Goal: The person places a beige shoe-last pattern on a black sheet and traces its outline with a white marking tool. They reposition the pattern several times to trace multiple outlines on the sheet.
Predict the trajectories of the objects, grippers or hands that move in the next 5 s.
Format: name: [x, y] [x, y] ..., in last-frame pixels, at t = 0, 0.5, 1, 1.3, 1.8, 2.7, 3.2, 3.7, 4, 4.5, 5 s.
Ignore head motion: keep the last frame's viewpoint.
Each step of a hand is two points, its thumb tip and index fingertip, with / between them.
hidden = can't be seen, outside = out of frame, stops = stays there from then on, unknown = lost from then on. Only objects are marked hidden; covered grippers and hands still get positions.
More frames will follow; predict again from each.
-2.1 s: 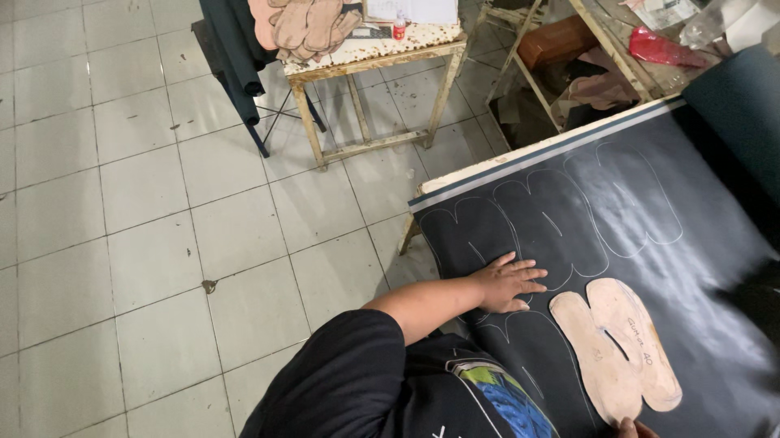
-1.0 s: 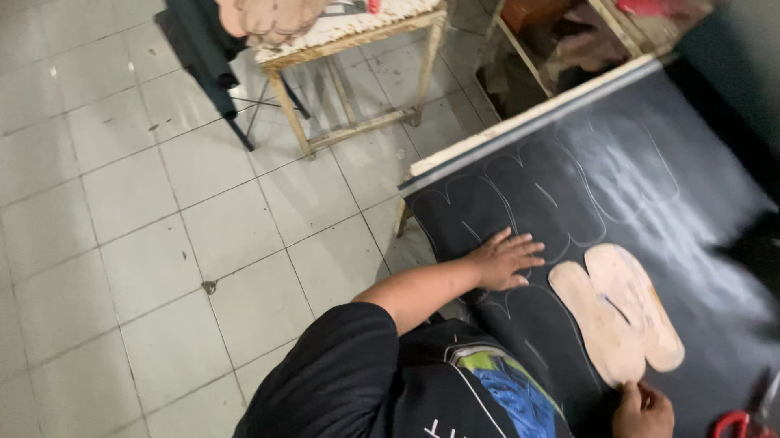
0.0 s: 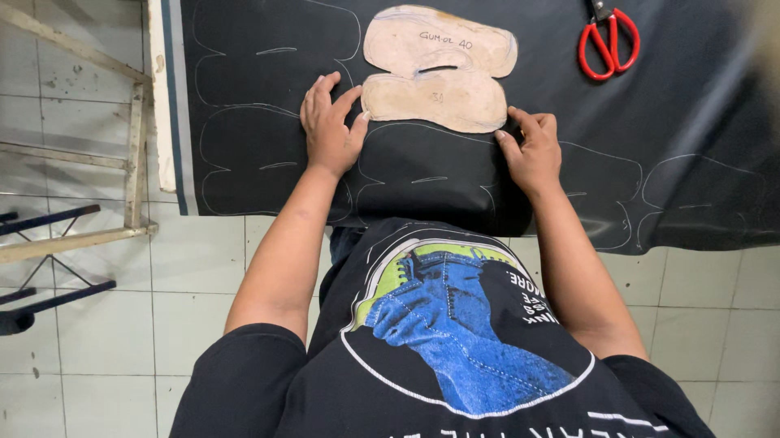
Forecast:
thin marking pen: hidden hidden hidden hidden [475, 72] hidden hidden hidden hidden [375, 23] [398, 1]
left hand: [366, 117]/[359, 90] [366, 117]/[360, 90] [366, 116]/[360, 90] [374, 117]/[379, 100] [464, 148]/[460, 117] [471, 163]/[471, 138] [473, 159]/[474, 144] [465, 165]/[477, 138] [463, 158]/[466, 130] [462, 162]/[464, 128] [463, 174]/[462, 124]
right hand: [499, 136]/[512, 112] [499, 135]/[511, 111] [498, 135]/[510, 111] [496, 136]/[509, 111] [479, 88]/[478, 84] [424, 113]/[429, 112] [406, 116]/[410, 114] [367, 90]/[368, 89] [397, 67]/[400, 64] [374, 18]/[377, 16] [396, 1]/outside

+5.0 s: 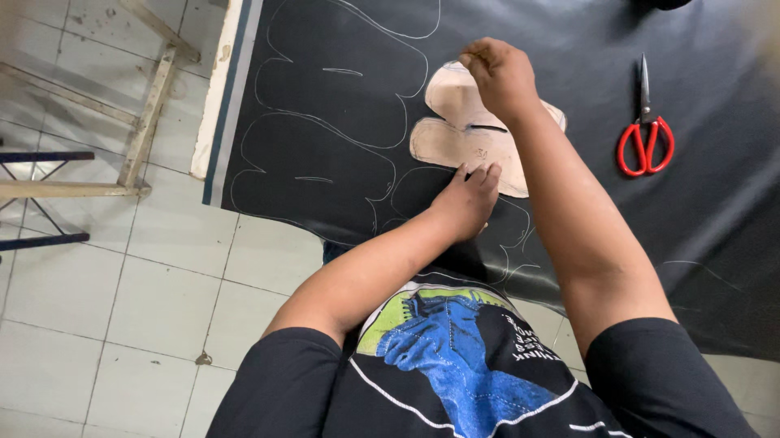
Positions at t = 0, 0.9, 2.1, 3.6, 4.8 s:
beige shoe pattern: [487, 129] [485, 131] [487, 131] [491, 131] [467, 126]
thin marking pen: [467, 57] [552, 94] [546, 192] [492, 131] [538, 163]
left hand: [482, 225]/[493, 180] [480, 226]/[494, 179] [494, 184]/[486, 179] [486, 185]/[492, 179] [457, 191]/[469, 147]
right hand: [465, 57]/[467, 53] [551, 93]/[555, 91] [549, 190]/[550, 188] [506, 125]/[506, 127] [532, 167]/[550, 146]

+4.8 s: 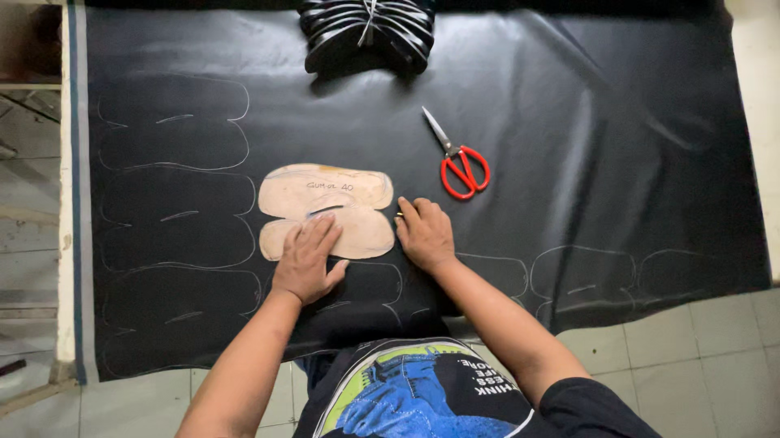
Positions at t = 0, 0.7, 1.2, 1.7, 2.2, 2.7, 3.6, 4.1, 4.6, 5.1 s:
beige shoe pattern: [327, 212] [339, 211] [342, 209] [349, 215] [350, 129] [340, 125] stops
thin marking pen: [400, 215] [413, 212] [420, 209] [410, 220] [413, 130] [417, 143] [414, 53] outside hidden hidden
tied bundle of black cut pieces: [367, 29] [367, 29] [367, 29] [367, 29] [367, 29] [367, 29] outside outside [329, 6] hidden
left hand: [346, 265]/[338, 226] [358, 262]/[350, 225] [362, 259]/[354, 224] [362, 264]/[353, 227] [294, 179]/[269, 151] [289, 172]/[271, 150] [297, 171]/[271, 146] [296, 169]/[270, 144] [293, 170]/[266, 147] [287, 171]/[273, 152]
right hand: [397, 221]/[402, 200] [410, 218]/[413, 199] [415, 217]/[419, 199] [400, 234]/[407, 234] [397, 146]/[410, 139] [404, 153]/[412, 139] unknown

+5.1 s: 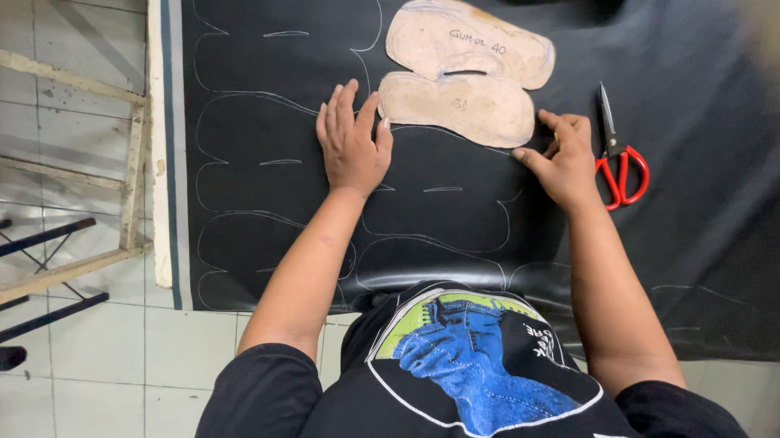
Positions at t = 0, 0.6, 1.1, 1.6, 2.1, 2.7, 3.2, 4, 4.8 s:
thin marking pen: hidden hidden hidden hidden hidden hidden [542, 119] [449, 122] hidden
left hand: [385, 122]/[374, 94] [377, 121]/[364, 93] [379, 122]/[371, 97] [379, 122]/[373, 98] [379, 122]/[374, 100] [379, 125]/[374, 100] [483, 155]/[479, 119] [497, 157]/[496, 121] [500, 151]/[489, 112]
right hand: [519, 152]/[543, 115] [521, 147]/[538, 116] [519, 147]/[536, 118] [521, 147]/[536, 118] [521, 146]/[537, 119] [520, 146]/[536, 119] [525, 124]/[535, 107] [443, 113]/[448, 111] [425, 52]/[428, 48]

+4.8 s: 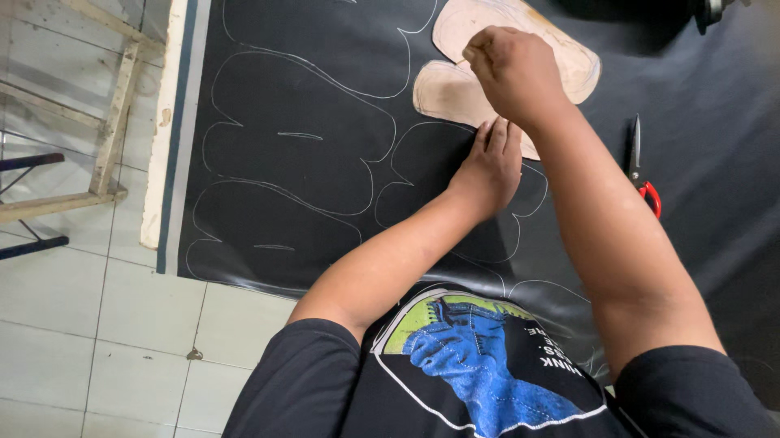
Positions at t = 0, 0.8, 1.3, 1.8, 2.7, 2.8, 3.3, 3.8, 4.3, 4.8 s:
thin marking pen: hidden outside [607, 83] [571, 109] [470, 130] [474, 121] [497, 78] [537, 79] [501, 80] [570, 160]
left hand: [516, 164]/[514, 124] [513, 169]/[511, 124] [508, 175]/[510, 127] [509, 174]/[511, 133] [507, 74]/[506, 112] [507, 92]/[509, 115] [497, 139]/[509, 127] [499, 141]/[508, 131] [496, 140]/[507, 130] [491, 154]/[503, 128]
right hand: [467, 52]/[470, 48] outside [611, 80]/[612, 81] [580, 108]/[580, 108] [489, 129]/[486, 122] [513, 120]/[510, 117] [514, 71]/[510, 71] [533, 73]/[535, 75] [527, 76]/[523, 78] [537, 137]/[539, 142]

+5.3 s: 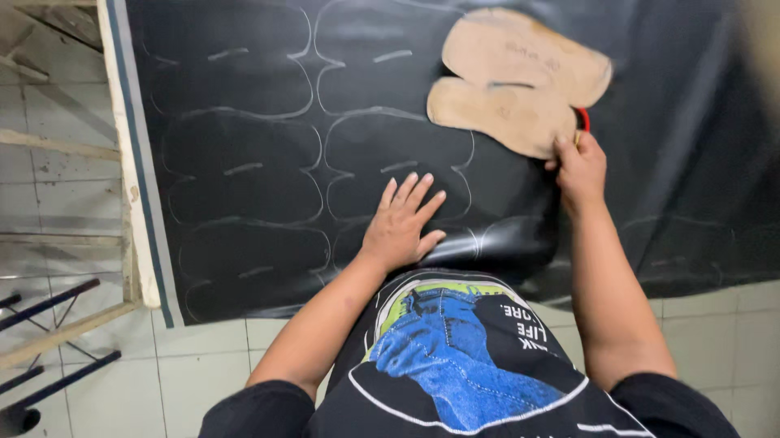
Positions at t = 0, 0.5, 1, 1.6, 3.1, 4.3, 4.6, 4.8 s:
beige shoe pattern: [516, 85] [515, 105] [500, 166] [500, 166] [500, 166] [548, 157] [540, 156] [540, 160]
thin marking pen: [576, 139] [588, 137] [617, 154] [539, 76] hidden [617, 186] hidden hidden
red-handled scissors: [584, 118] [584, 118] [584, 118] [549, 83] [686, 83] stops
left hand: [441, 239]/[441, 195] [442, 234]/[439, 189] [466, 213]/[441, 178] [469, 217]/[441, 180] [464, 233]/[438, 198] [485, 206]/[465, 172] [474, 207]/[463, 177] [472, 209]/[464, 182]
right hand: [562, 136]/[558, 143] [570, 139]/[565, 143] [598, 159]/[597, 150] [522, 104]/[545, 84] outside [599, 189]/[602, 176] [582, 200]/[595, 177] [586, 204]/[598, 179]

